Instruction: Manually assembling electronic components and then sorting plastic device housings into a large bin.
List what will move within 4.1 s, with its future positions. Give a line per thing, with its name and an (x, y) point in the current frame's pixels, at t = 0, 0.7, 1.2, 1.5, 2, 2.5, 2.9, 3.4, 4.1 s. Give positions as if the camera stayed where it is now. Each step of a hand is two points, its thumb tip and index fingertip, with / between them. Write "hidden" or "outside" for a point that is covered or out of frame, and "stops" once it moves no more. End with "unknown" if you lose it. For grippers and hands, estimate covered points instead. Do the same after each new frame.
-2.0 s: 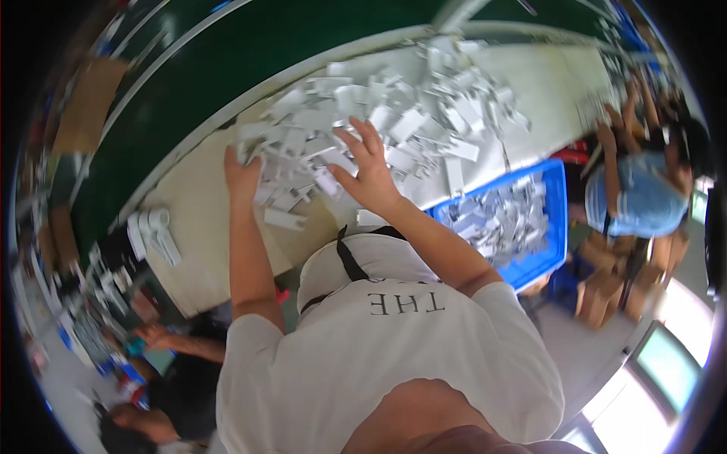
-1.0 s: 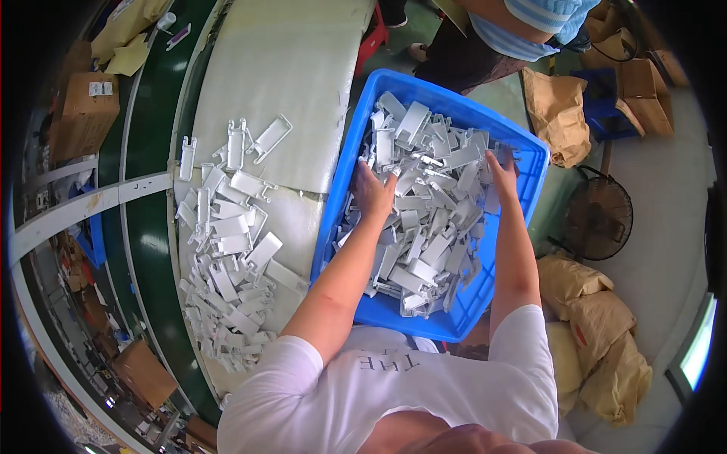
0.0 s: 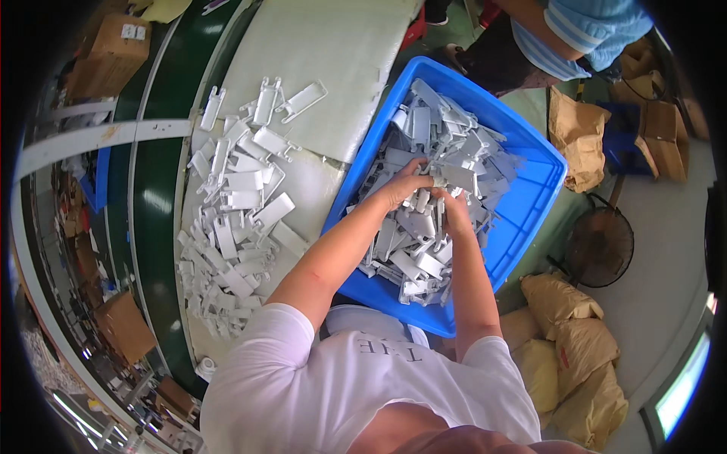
first bunch of white plastic housings: (438, 184) (320, 187) (213, 220) (220, 215) hidden hidden hidden hidden hidden
white plastic housing: hidden hidden hidden hidden (254, 329) (279, 301) (261, 280) hidden hidden
left hand: (435, 181)/(429, 162) (294, 228)/(282, 172) (206, 243)/(207, 221) (196, 247)/(199, 230) (195, 264)/(174, 262) (281, 305)/(279, 289) (266, 285)/(257, 269) (401, 260)/(393, 260) (402, 248)/(401, 251)
right hand: (436, 192)/(439, 180) (319, 218)/(327, 176) (223, 234)/(223, 212) (233, 195)/(237, 166) (316, 155)/(328, 123) (485, 255)/(503, 250) (428, 295)/(459, 263) (446, 241)/(472, 237) (430, 241)/(445, 235)

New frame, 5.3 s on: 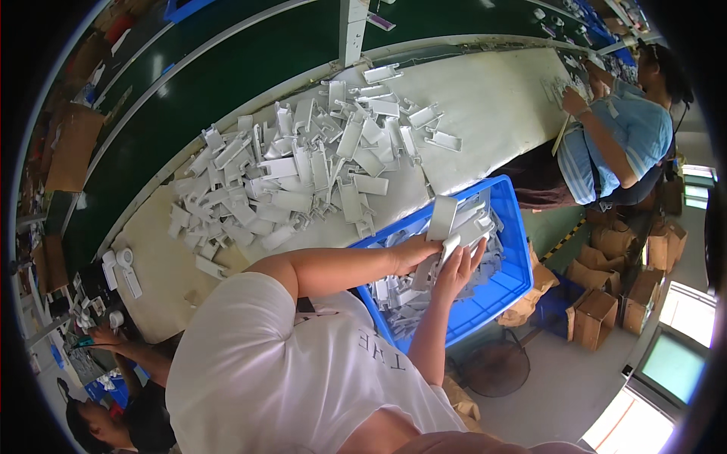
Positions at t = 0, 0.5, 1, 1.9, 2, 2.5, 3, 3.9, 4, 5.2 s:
second bunch of white plastic housings: (452, 235) (399, 117) (404, 139) hidden hidden hidden hidden hidden hidden hidden
third bunch of white plastic housings: hidden hidden hidden (396, 265) (395, 266) (394, 266) (432, 269) (315, 145) (316, 143) hidden
white plastic housing: hidden hidden hidden hidden hidden hidden (211, 266) (211, 266) (211, 266) (208, 243)
left hand: (448, 245)/(453, 242) (395, 123)/(402, 124) (357, 120)/(369, 117) (399, 251)/(395, 231) (397, 248)/(391, 224) (405, 258)/(394, 240) (433, 277)/(433, 256) (295, 158)/(278, 132) (287, 158)/(271, 134) (171, 283)/(168, 264)
right hand: (459, 250)/(460, 240) (412, 118)/(419, 108) (438, 166)/(458, 156) (420, 270)/(411, 272) (415, 267)/(410, 270) (419, 259)/(410, 261) (438, 280)/(428, 272) (345, 136)/(341, 129) (348, 135)/(345, 126) (296, 241)/(302, 236)

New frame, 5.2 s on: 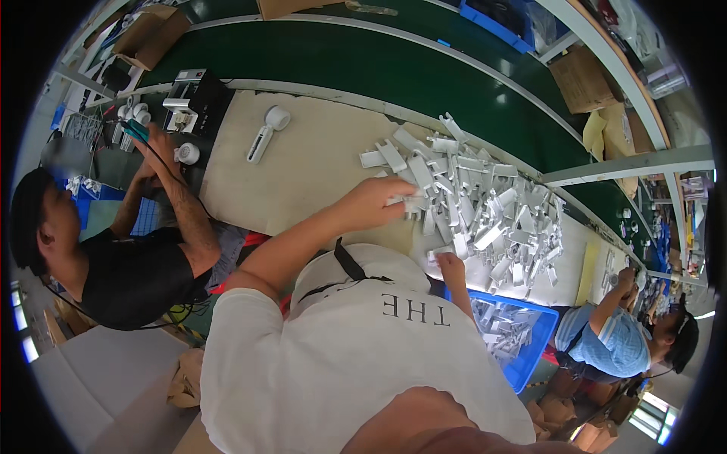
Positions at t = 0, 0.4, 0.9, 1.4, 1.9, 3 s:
white plastic housing: (407, 203) (375, 199) stops
left hand: (405, 213)/(414, 196) (245, 420)/(351, 438) (281, 373)/(293, 364) (366, 361)/(414, 357) (346, 225)/(339, 218) (337, 233)/(331, 228)

